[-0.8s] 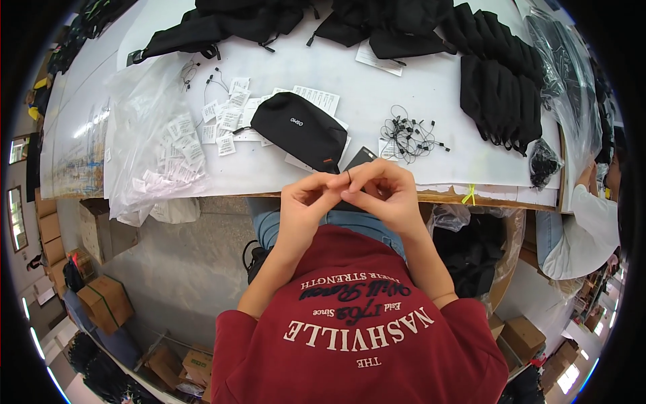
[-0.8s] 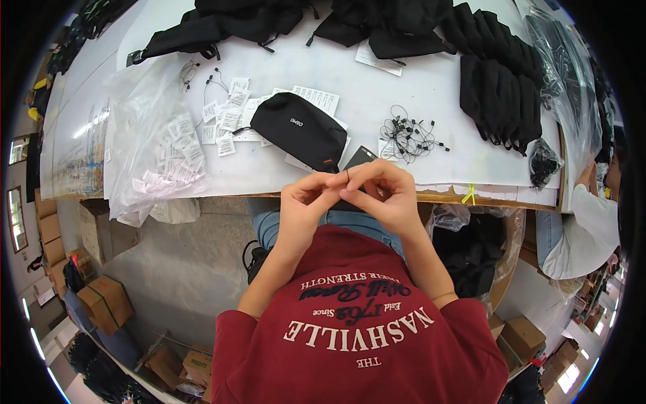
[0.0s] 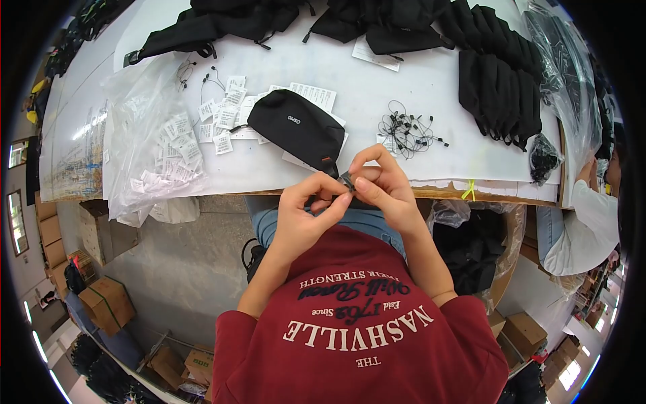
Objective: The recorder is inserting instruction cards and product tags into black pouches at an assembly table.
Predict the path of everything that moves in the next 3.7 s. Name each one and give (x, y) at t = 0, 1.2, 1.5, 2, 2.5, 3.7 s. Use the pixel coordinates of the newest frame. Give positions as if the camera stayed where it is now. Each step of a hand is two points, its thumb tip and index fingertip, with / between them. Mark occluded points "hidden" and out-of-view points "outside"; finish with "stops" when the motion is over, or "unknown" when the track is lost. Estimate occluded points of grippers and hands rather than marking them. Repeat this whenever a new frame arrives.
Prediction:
black zip pouch with white logo: (297, 127) (297, 127) (297, 127) (292, 126) (313, 134) (303, 158)
dark gray product tag with cord: (348, 184) (348, 190) (351, 191) (355, 194) (359, 196) (421, 132)
left hand: (346, 198)/(342, 198) (346, 207)/(342, 205) (345, 208)/(338, 205) (353, 227)/(352, 224) (301, 155)/(297, 135) (278, 180)/(270, 166)
right hand: (360, 180)/(355, 171) (358, 195)/(354, 177) (350, 200)/(345, 185) (312, 161)/(311, 139) (351, 141)/(356, 137) (453, 116)/(426, 99)

